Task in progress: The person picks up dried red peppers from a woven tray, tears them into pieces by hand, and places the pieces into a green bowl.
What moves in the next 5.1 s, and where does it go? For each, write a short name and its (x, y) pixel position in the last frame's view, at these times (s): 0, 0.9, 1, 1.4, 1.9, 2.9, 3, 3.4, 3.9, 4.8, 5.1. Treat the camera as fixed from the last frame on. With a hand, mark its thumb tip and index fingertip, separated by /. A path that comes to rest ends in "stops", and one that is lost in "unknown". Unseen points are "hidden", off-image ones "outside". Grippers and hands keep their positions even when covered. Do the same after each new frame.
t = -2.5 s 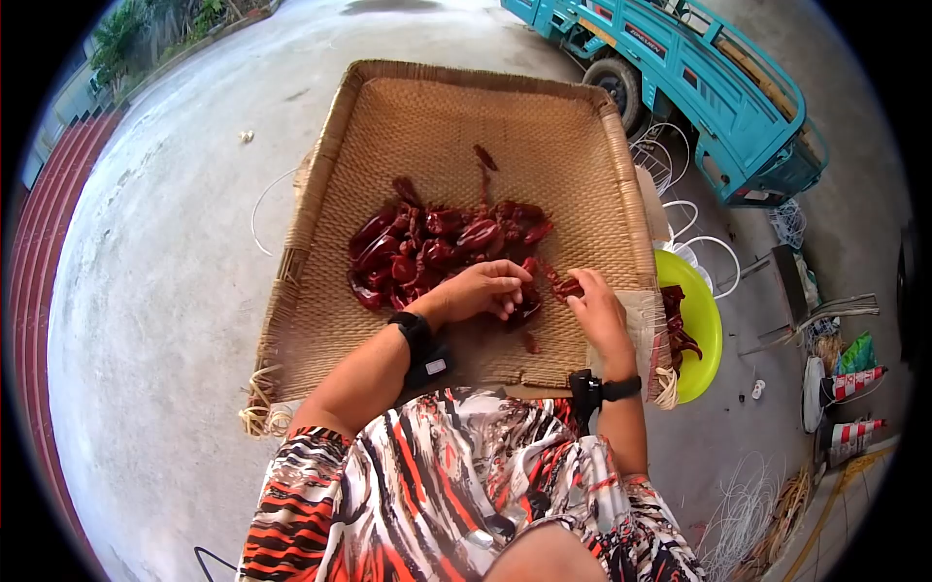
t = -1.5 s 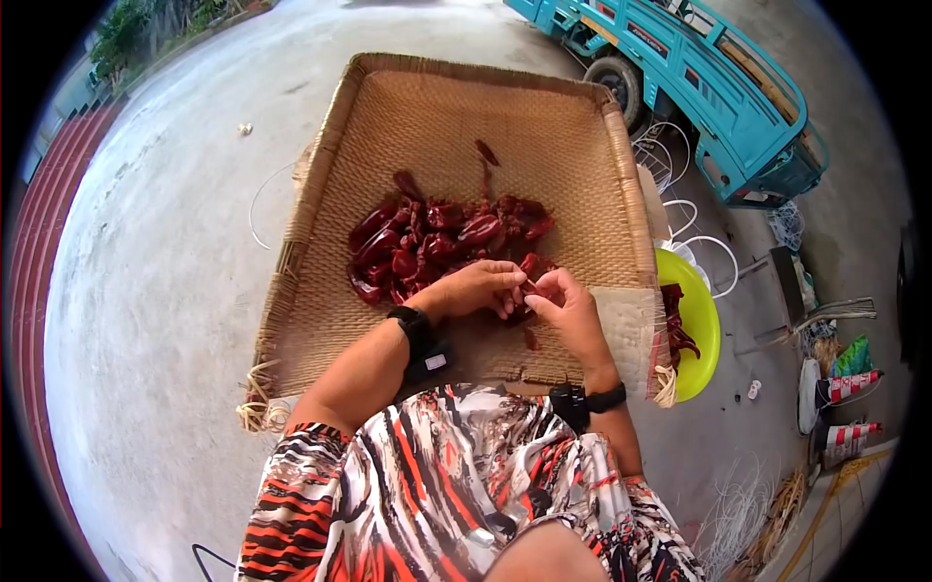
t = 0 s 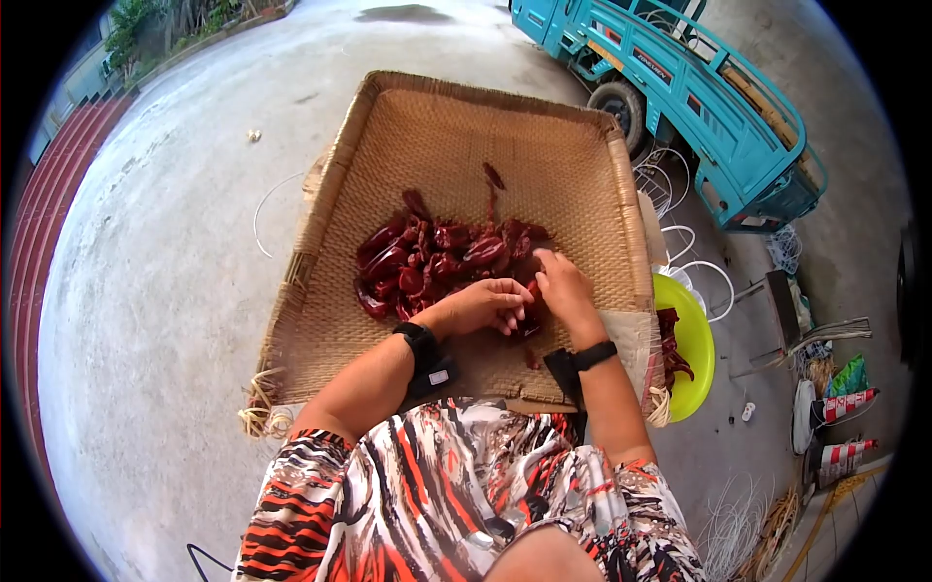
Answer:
bright red pepper strip: hidden (565, 290) (608, 283) hidden hidden hidden hidden hidden hidden hidden hidden
small dark pepper piece: hidden hidden hidden hidden (526, 240) (532, 295) (540, 297) (681, 304) hidden hidden hidden
small red pepper piece: hidden hidden hidden hidden hidden hidden hidden hidden hidden (525, 295) (619, 288)
right hand: (542, 271)/(539, 252) (598, 287)/(595, 285) (635, 293)/(633, 290) (658, 306)/(665, 296) (525, 246)/(536, 230) (540, 290)/(539, 291) (550, 290)/(551, 289) (674, 301)/(684, 299) (544, 259)/(539, 240) (533, 297)/(530, 292) (624, 295)/(623, 287)

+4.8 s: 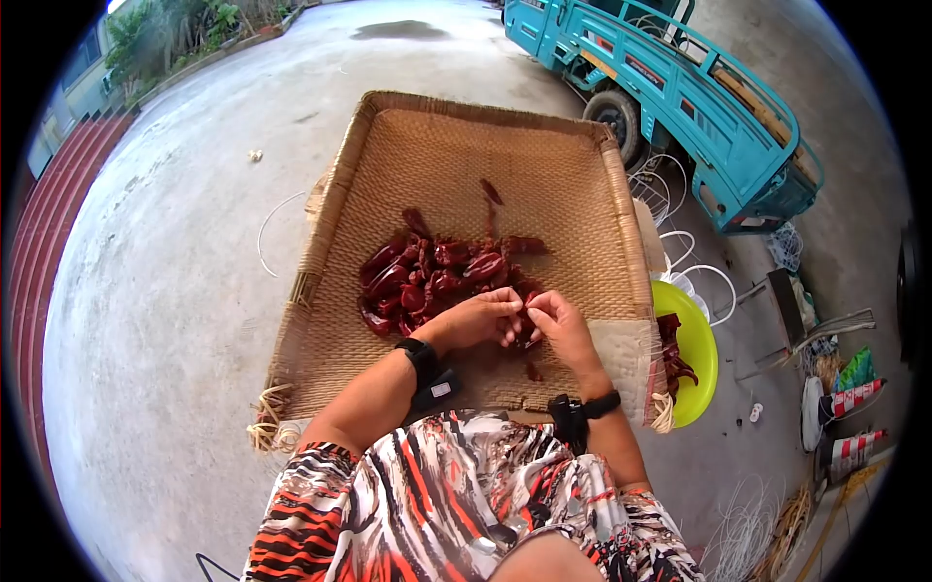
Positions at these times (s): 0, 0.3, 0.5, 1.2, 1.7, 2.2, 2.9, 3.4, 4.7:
pile of dried red peppers: (446, 276) (446, 276) (446, 276) (466, 291) (462, 290) (466, 308) (465, 317) (466, 306) (471, 315)
small red pepper piece: (524, 308) (617, 298) hidden hidden hidden hidden hidden hidden hidden
left hand: (518, 301)/(519, 311) (521, 304)/(524, 310) (522, 303)/(532, 308) (444, 226)/(433, 215) (443, 233)/(423, 223) (473, 267)/(459, 276) (483, 285)/(483, 271) (488, 281)/(486, 273) (481, 284)/(482, 263)
right hand: (532, 310)/(529, 305) (622, 304)/(621, 296) (667, 315)/(676, 307) (509, 217)/(512, 202) (490, 221)/(491, 203) (509, 279)/(500, 278) (518, 284)/(516, 271) (521, 278)/(514, 271) (548, 269)/(552, 251)

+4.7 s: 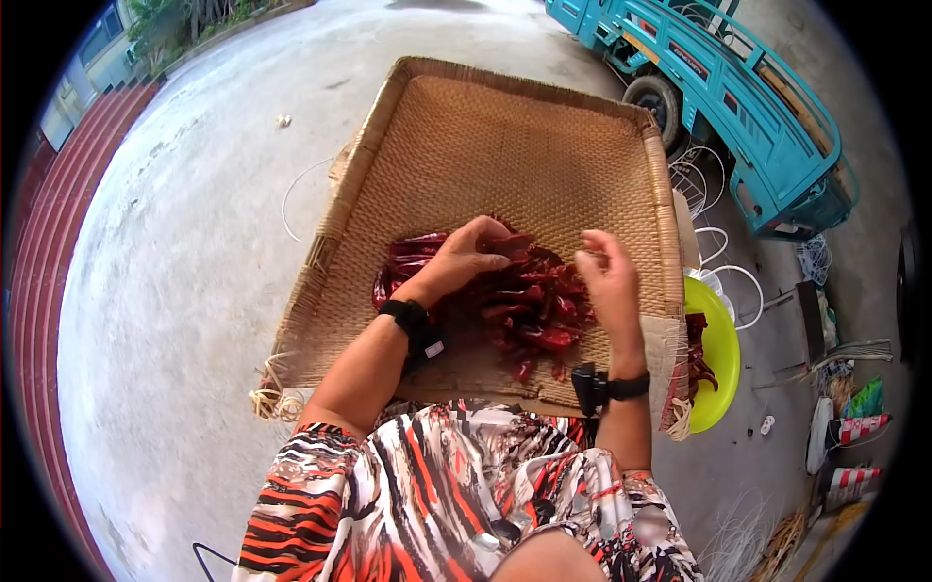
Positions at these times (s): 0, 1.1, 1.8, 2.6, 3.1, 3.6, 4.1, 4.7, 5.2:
thin red pepper strip: hidden hidden hidden hidden (532, 280) (718, 298) hidden hidden hidden
large glossy red pepper: (549, 338) (549, 338) (549, 338) (549, 338) (549, 338) (549, 338) (546, 333) (559, 278) (621, 262)
left hand: (508, 262)/(510, 240) (518, 288)/(515, 276) (521, 269)/(526, 276) (519, 266)/(523, 270) (524, 270)/(527, 271) (520, 291)/(526, 278) (508, 297)/(526, 286) (529, 296)/(533, 283) (515, 247)/(517, 242)
right hand: (580, 253)/(586, 233) (703, 282)/(711, 276) (548, 276)/(541, 270) (658, 281)/(656, 272) (541, 275)/(536, 278) (704, 303)/(700, 297) (557, 338)/(561, 320) (563, 284)/(562, 271) (624, 279)/(619, 270)

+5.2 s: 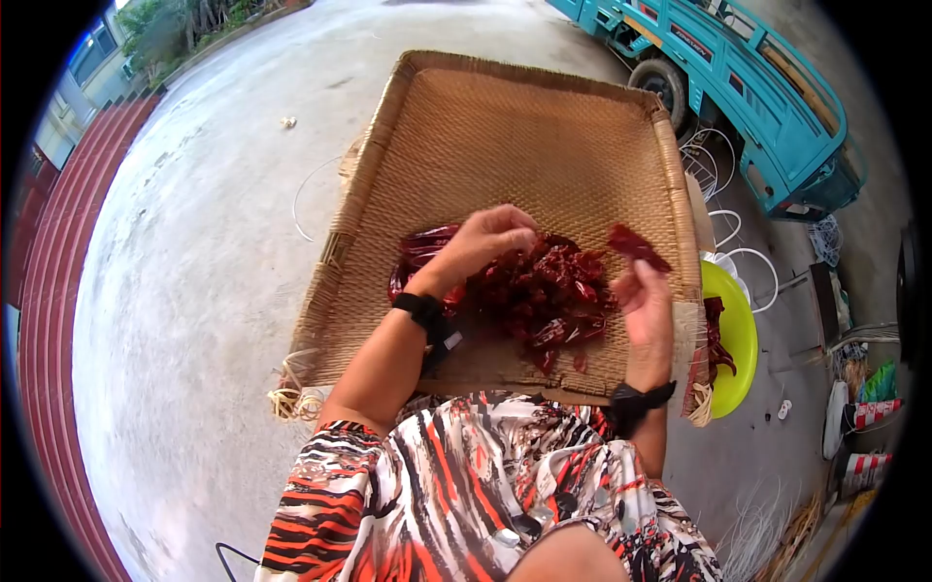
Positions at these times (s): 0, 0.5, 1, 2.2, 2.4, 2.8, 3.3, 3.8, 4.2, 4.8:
dried red pepper: hidden hidden hidden hidden hidden (540, 255) (693, 254) hidden hidden hidden
broad dark red pepper: hidden hidden hidden hidden hidden hidden hidden (486, 229) (535, 262) (738, 305)
left hand: (532, 235)/(534, 231) (454, 235)/(445, 222) (498, 213)/(486, 195) (460, 262)/(448, 246) (460, 250)/(453, 235) (532, 247)/(538, 248) (457, 253)/(455, 234) (472, 224)/(476, 212) (534, 243)/(535, 237) (442, 247)/(442, 228)
right hand: (642, 264)/(636, 255) (717, 289)/(708, 275) (634, 263)/(628, 255) (728, 296)/(713, 278) (690, 276)/(683, 266) (554, 274)/(555, 256) (697, 267)/(691, 253) (663, 268)/(652, 261) (539, 276)/(534, 268) (739, 303)/(730, 291)

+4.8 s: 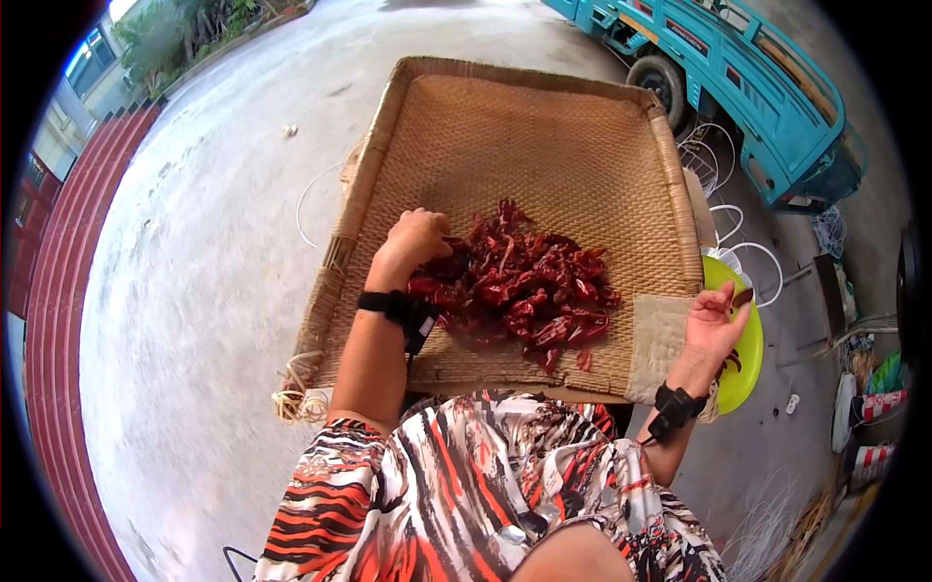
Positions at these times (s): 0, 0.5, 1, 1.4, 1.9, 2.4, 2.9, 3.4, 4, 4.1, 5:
long dried red pepper: hidden (509, 235) (526, 277) (725, 267) hidden hidden hidden hidden hidden hidden hidden
narrow dried red pepper: hidden hidden hidden hidden (493, 240) (542, 269) (685, 243) hidden hidden hidden hidden
left hand: (443, 249)/(443, 231) (506, 233)/(506, 229) (525, 258)/(526, 258) (448, 268)/(447, 259) (484, 247)/(489, 232) (539, 272)/(540, 263) (527, 251)/(526, 247) (521, 290)/(512, 269) (547, 272)/(546, 270) (544, 265)/(543, 263) (558, 285)/(558, 270)
right hand: (742, 296)/(732, 284) (605, 258)/(597, 252) (559, 260)/(548, 257) (731, 289)/(721, 279) (690, 270)/(681, 266) (548, 273)/(544, 266) (676, 258)/(668, 247) (715, 275)/(703, 266) (574, 273)/(566, 282) (586, 266)/(575, 276) (576, 278)/(573, 272)

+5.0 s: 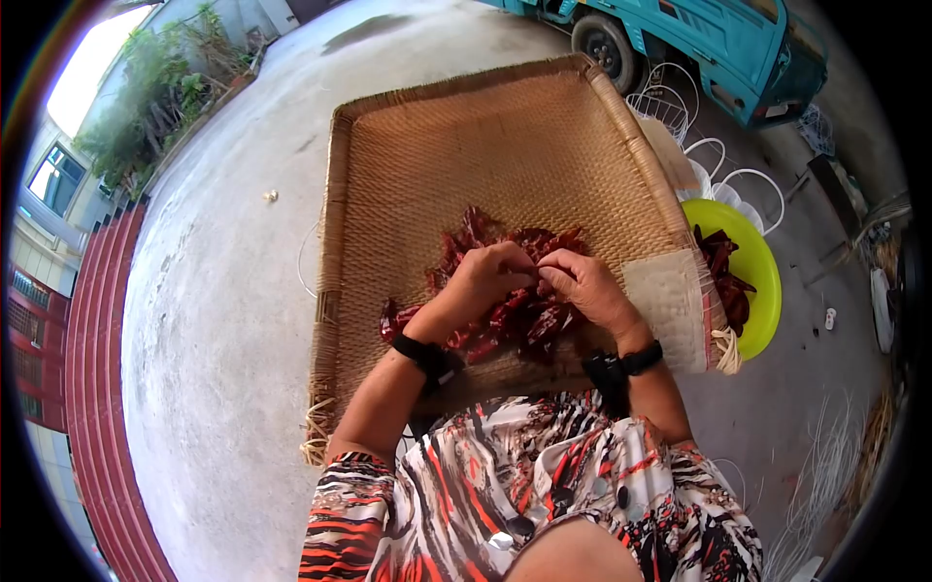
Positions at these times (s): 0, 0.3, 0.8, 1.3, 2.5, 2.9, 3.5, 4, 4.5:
dried red pepper: hidden hidden hidden (453, 280) (543, 240) hidden hidden hidden hidden
dried red pepper: hidden hidden hidden hidden hidden (487, 252) (567, 225) hidden hidden
left hand: (529, 282)/(526, 268) (511, 260)/(511, 250) (396, 310)/(382, 311) (458, 283)/(458, 273) (415, 315)/(407, 299) (464, 272)/(469, 248) (490, 280)/(482, 276) (461, 317)/(456, 298) (506, 295)/(504, 287)
right hand: (543, 270)/(541, 265) (583, 234)/(571, 245) (681, 229)/(658, 223) (548, 260)/(542, 250) (544, 247)/(541, 241) (719, 223)/(696, 211) (599, 228)/(585, 233) (677, 229)/(665, 224) (522, 288)/(516, 279)

